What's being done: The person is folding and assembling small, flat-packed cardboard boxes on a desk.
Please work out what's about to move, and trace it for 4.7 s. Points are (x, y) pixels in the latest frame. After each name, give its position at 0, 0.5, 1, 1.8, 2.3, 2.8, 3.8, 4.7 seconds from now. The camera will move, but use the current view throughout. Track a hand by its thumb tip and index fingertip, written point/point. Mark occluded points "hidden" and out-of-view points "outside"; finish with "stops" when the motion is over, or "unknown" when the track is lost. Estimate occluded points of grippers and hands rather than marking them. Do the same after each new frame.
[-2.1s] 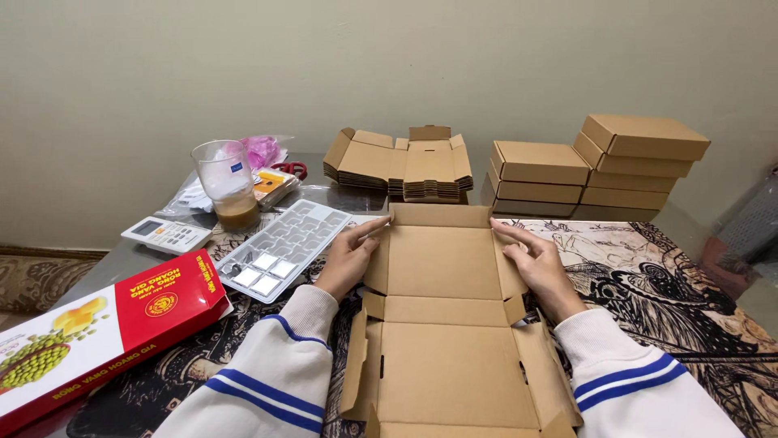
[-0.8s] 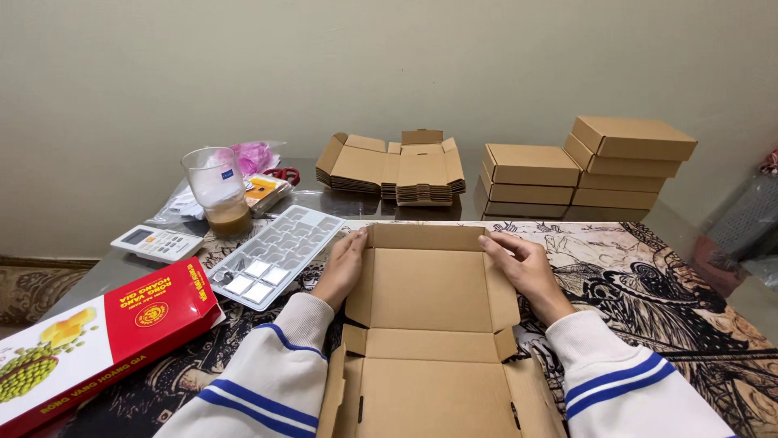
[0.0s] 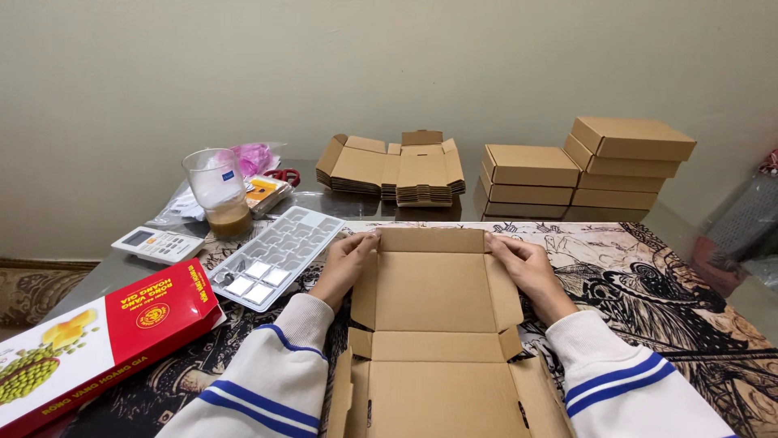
brown folding cardboard box: (435, 341) (438, 339) (435, 339) (433, 336) (453, 316) (454, 317) (421, 255) (442, 264)
left hand: (377, 234)/(384, 235) (378, 235)/(381, 230) (371, 242)/(379, 228) (379, 247)/(379, 226) (397, 260)/(394, 244) (397, 274)/(397, 261) (375, 239)/(370, 247) (394, 283)/(399, 261)
right hand: (485, 237)/(479, 238) (497, 239)/(489, 228) (487, 260)/(491, 229) (475, 276)/(481, 249) (492, 260)/(500, 235) (498, 271)/(502, 244) (457, 278)/(450, 269) (448, 280)/(469, 249)

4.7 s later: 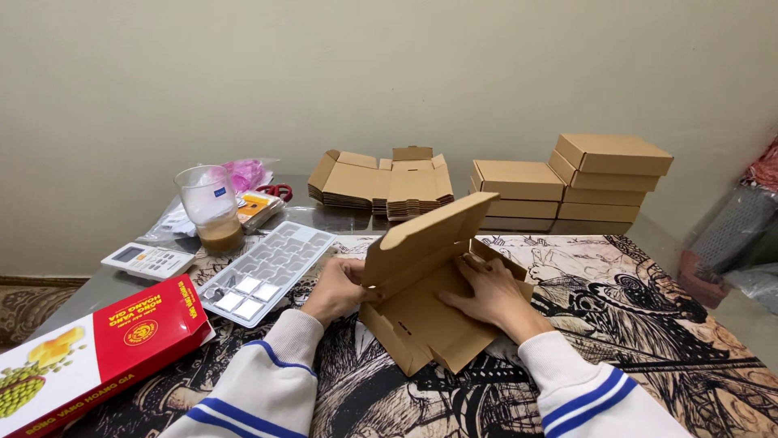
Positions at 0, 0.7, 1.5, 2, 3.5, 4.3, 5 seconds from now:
brown folding cardboard box: (432, 277) (431, 282) (388, 219) (419, 244) (398, 225) (418, 208) (394, 205)
left hand: (385, 296)/(390, 274) (379, 291)/(390, 279) (354, 242)/(347, 244) (380, 265)/(375, 247) (369, 239)/(374, 254) (395, 249)/(403, 273) (427, 254)/(424, 255)
right hand: (437, 293)/(459, 262) (437, 289)/(450, 269) (469, 247)/(501, 208) (449, 263)/(481, 219) (416, 321)/(446, 230) (443, 255)/(482, 211) (411, 273)/(440, 219)

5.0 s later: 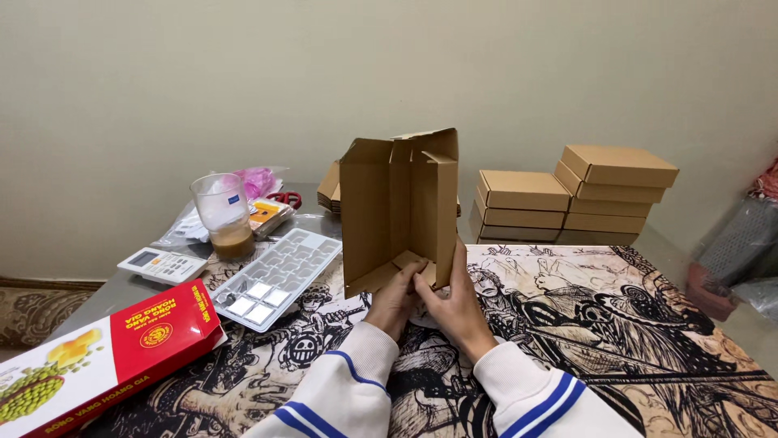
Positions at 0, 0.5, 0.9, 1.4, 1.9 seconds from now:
brown folding cardboard box: (400, 213) (411, 213) (443, 194) (477, 203) (439, 197)
left hand: (432, 261)/(428, 262) (422, 260)/(411, 271) (400, 226)/(410, 268) (441, 275)/(450, 239) (412, 271)/(431, 235)
right hand: (416, 279)/(445, 227) (407, 279)/(436, 250) (457, 250)/(471, 249) (469, 245)/(475, 255) (431, 259)/(439, 260)

